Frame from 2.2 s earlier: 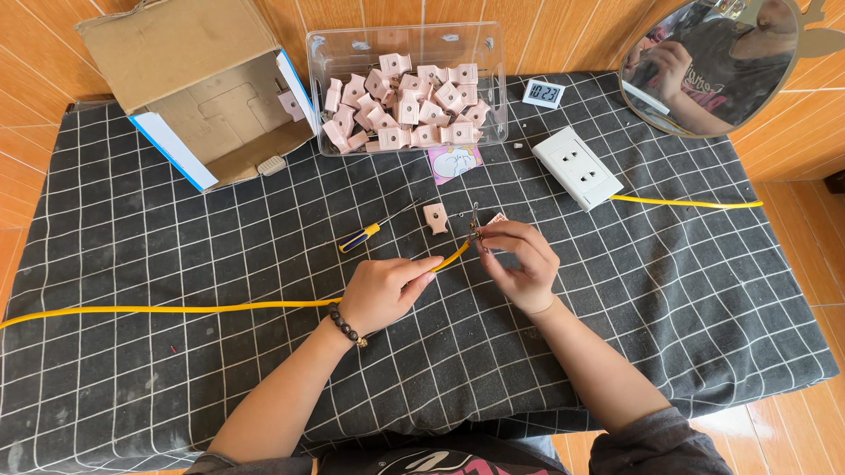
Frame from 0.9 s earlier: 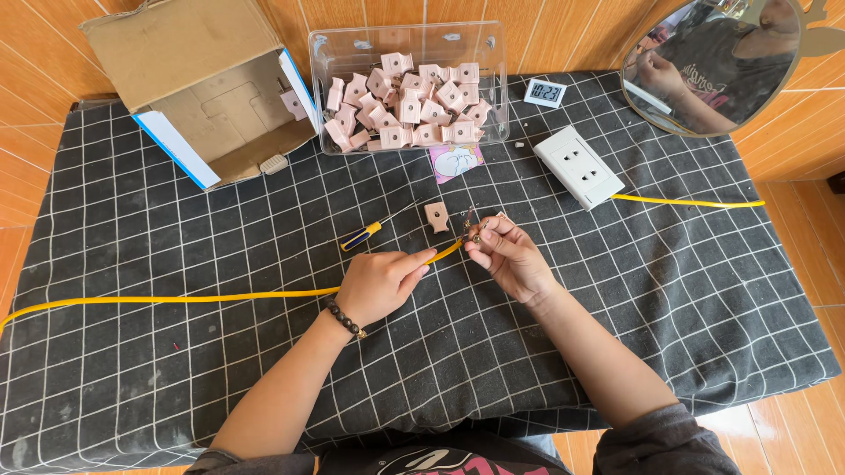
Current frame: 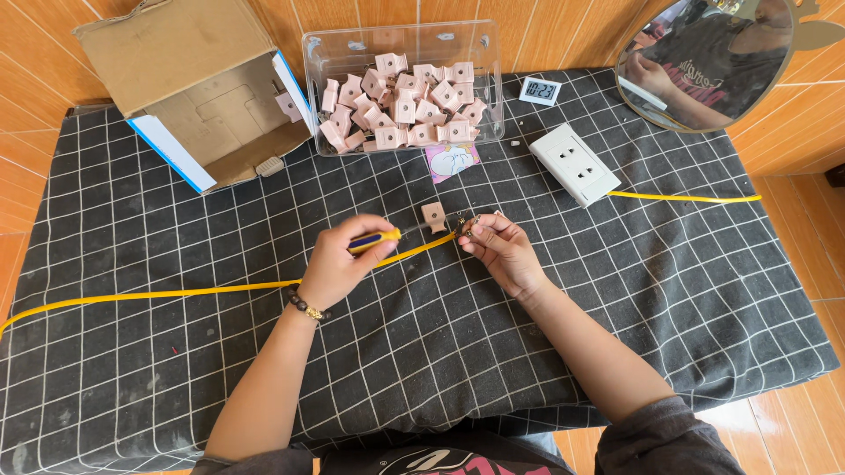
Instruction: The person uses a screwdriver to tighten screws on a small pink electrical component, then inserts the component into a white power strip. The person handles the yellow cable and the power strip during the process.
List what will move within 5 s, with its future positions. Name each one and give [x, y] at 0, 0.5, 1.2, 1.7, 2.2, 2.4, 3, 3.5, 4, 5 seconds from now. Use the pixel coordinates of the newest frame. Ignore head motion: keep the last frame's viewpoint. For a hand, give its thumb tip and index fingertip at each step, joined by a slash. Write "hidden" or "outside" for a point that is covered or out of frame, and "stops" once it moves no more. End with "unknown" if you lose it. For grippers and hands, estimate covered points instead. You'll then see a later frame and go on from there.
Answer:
yellow and blue screwdriver: [385, 236] [390, 246] [396, 249] [397, 253] [394, 250] [397, 244] [363, 231] stops
yellow cable with metal prongs: [246, 288] [246, 286] [246, 286] [245, 287] [244, 288] [246, 288] [241, 290] [243, 296] [245, 299] [245, 308]
pink plug base half: [498, 215] [498, 215] [498, 215] [498, 215] [498, 215] [498, 215] [498, 215] [498, 215] [496, 223] [477, 222]
left hand: [393, 242]/[392, 224] [396, 249]/[400, 242] [403, 248]/[408, 243] [407, 255]/[411, 247] [401, 252]/[416, 250] [396, 246]/[404, 238] [368, 234]/[371, 221] [416, 265]/[422, 251] [415, 266]/[431, 249] [419, 272]/[443, 254]
right hand: [476, 226]/[473, 223] [472, 230]/[470, 227] [471, 230]/[471, 227] [471, 229]/[471, 226] [471, 230]/[471, 226] [468, 228]/[469, 225] [466, 232]/[466, 228] [470, 233]/[469, 231] [499, 215]/[495, 203] [472, 230]/[482, 221]

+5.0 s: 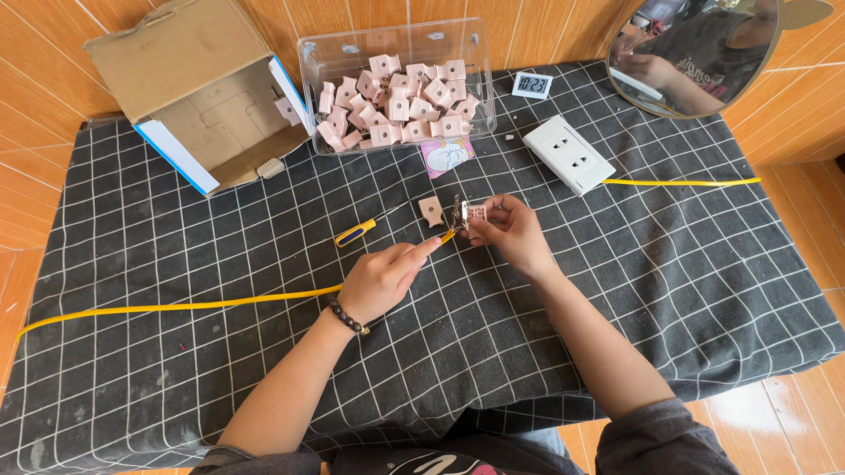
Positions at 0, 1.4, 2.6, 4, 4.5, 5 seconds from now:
yellow cable with metal prongs: [250, 300] [251, 308] [252, 308] [255, 325] stops
pink plug base half: [475, 214] [470, 214] [462, 219] [469, 223] [448, 244] [446, 247]
left hand: [418, 262]/[440, 243] [411, 257]/[436, 237] [415, 260]/[434, 239] [433, 269]/[440, 249] [440, 266]/[447, 260] [438, 266]/[445, 277]
right hand: [469, 220]/[479, 211] [469, 221]/[460, 198] [457, 229]/[452, 210] [472, 219]/[456, 210] [454, 233]/[436, 229] [447, 240]/[429, 235]

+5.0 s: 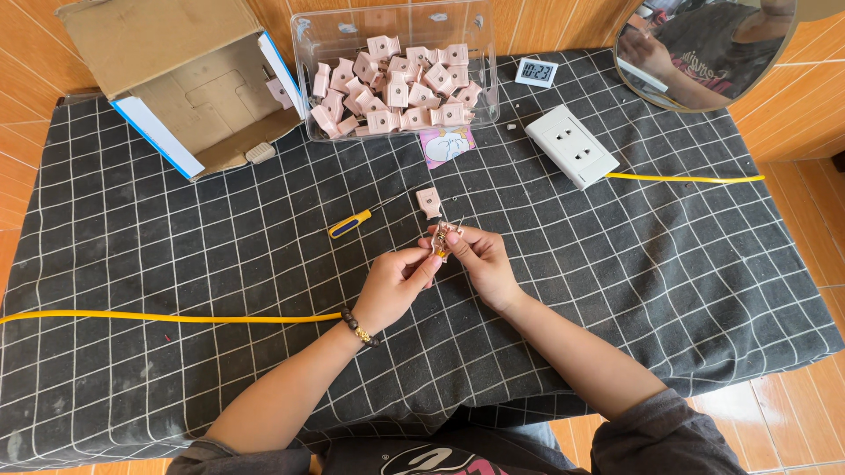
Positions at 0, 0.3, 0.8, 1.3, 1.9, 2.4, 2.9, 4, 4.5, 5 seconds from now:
pink plug cover half: [429, 202] [429, 202] [429, 202] [429, 202] [429, 202] [429, 202] [429, 202] [429, 202] [432, 205] [406, 197]
pink plug base half: [445, 237] [445, 239] [447, 238] [435, 252] [433, 258] [430, 262] [440, 244] [440, 242] [435, 254] [437, 228]
left hand: [437, 257]/[443, 268] [435, 258]/[443, 266] [434, 255]/[428, 260] [428, 250]/[432, 237] [427, 253]/[434, 237] [428, 254]/[434, 239] [436, 258]/[437, 237] [432, 262]/[426, 270] [435, 225]/[436, 195] [420, 213]/[407, 183]
right hand: [447, 231]/[428, 225] [446, 237]/[429, 227] [441, 237]/[430, 234] [428, 258]/[420, 251] [423, 268]/[416, 255] [423, 265]/[412, 256] [435, 240]/[428, 250] [430, 236]/[416, 239] [423, 258]/[414, 256] [435, 228]/[421, 229]

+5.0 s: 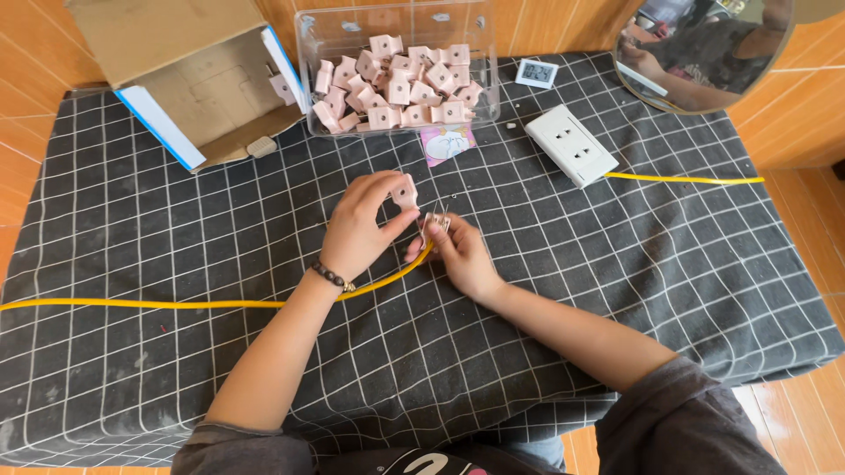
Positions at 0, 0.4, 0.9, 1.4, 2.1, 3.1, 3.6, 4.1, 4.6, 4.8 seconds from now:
yellow cable with metal prongs: [238, 305] [235, 300] [234, 298] [233, 299] [237, 297] [230, 323] [231, 330] stops
pink plug cover half: [404, 193] [421, 221] [424, 224] [422, 222] [433, 224] [412, 249] [415, 251] stops
pink plug base half: [434, 226] [432, 224] [428, 228] [427, 225] [439, 225] [414, 244] [412, 245] [410, 247] stops
tiny metal screw: [452, 196] [452, 196] [452, 196] [452, 196] [452, 196] [452, 196] [452, 196] [451, 197] [427, 231] hidden
left hand: [417, 210]/[405, 180] [426, 241]/[428, 216] [423, 242]/[429, 222] [420, 241]/[427, 220] [430, 246]/[438, 217] [435, 254]/[408, 274] [434, 243]/[412, 282] [416, 226]/[403, 261] [424, 231]/[411, 266] [425, 227]/[413, 266]
right hand: [433, 225]/[419, 227] [427, 218]/[418, 217] [430, 223]/[418, 217] [422, 232]/[408, 219] [417, 228]/[417, 229] [403, 274]/[402, 204] [405, 277]/[401, 205] [455, 200]/[451, 192] [424, 231]/[422, 234] [416, 245]/[415, 253]

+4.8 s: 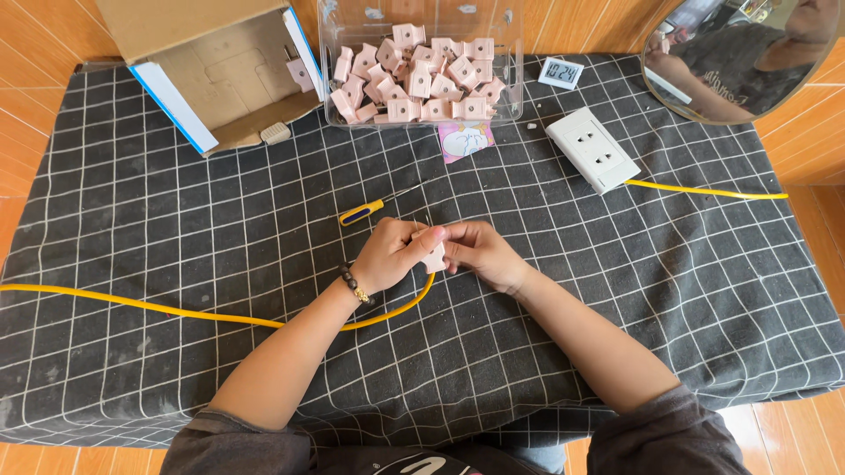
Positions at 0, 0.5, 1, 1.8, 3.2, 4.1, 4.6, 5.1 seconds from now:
yellow and blue screwdriver: [371, 207] [371, 207] [371, 207] [376, 193] [424, 223] [420, 210] stops
yellow cable with metal prongs: [242, 319] [240, 310] [242, 305] [258, 273] stops
pink plug cover half: [433, 255] [431, 245] [432, 237] [490, 181] [483, 188] [480, 191] stops
pink plug base half: [430, 249] [428, 239] [428, 230] [492, 178] [491, 186] [488, 189] stops
left hand: [445, 225]/[428, 264] [436, 220]/[416, 252] [449, 226]/[418, 252] [371, 205]/[375, 181] [429, 227]/[428, 217] [420, 217]/[428, 211] [415, 212]/[412, 191] [420, 214]/[437, 202]
right hand: [432, 243]/[430, 250] [444, 233]/[428, 240] [421, 255]/[427, 241] [480, 193]/[486, 191] [470, 198]/[484, 194] stops

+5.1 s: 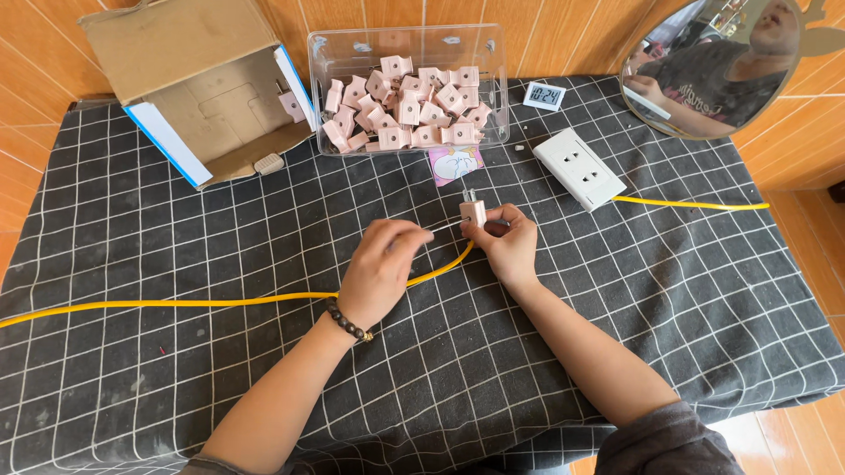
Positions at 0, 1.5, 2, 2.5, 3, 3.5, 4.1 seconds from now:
yellow and blue screwdriver: [417, 237] [411, 242] [410, 236] [367, 230] [370, 214] [412, 245] [419, 253]
pink plug cover half: [470, 215] [470, 212] [472, 212] [462, 217] [484, 204] [488, 205] [478, 213]
pink plug base half: [478, 214] [478, 211] [481, 211] [470, 216] [488, 203] [492, 204] [486, 210]
left hand: [416, 243]/[432, 231] [403, 226]/[408, 220] [421, 242]/[417, 226] [389, 232]/[392, 224] [369, 223]/[369, 212] [417, 248]/[419, 232] [423, 255]/[427, 242]

